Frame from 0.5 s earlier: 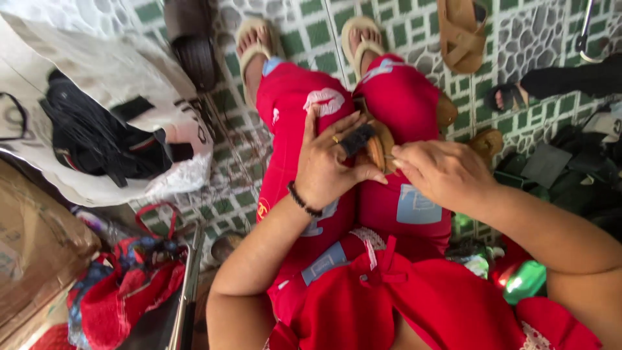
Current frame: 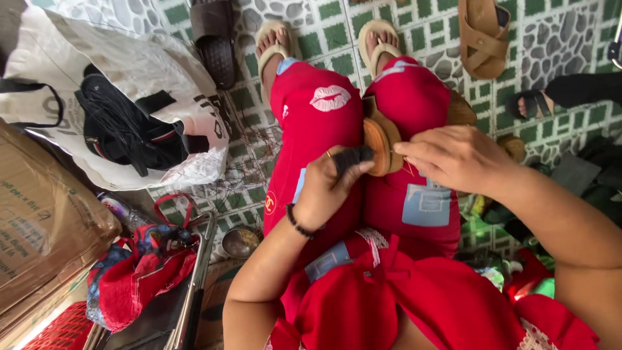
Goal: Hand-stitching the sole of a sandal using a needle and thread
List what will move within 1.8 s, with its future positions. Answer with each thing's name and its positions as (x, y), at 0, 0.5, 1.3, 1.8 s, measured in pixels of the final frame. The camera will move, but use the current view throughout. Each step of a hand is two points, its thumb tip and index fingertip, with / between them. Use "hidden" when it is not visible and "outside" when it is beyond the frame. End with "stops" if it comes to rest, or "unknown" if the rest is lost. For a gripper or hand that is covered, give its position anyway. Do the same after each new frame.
black-handled stitching awl: (353, 158) (347, 145) (339, 132) (399, 253)
brown-handled awl: hidden (433, 146) (468, 171) (448, 160)
thin tan thread: (404, 163) (403, 160) (411, 161) (402, 144)
left hand: (378, 183)/(373, 170) (376, 169)/(368, 147) (359, 137)/(350, 128) (392, 259)/(405, 264)
right hand: (413, 158)/(401, 148) (431, 155)/(399, 144) (435, 169)/(434, 139) (430, 152)/(413, 153)

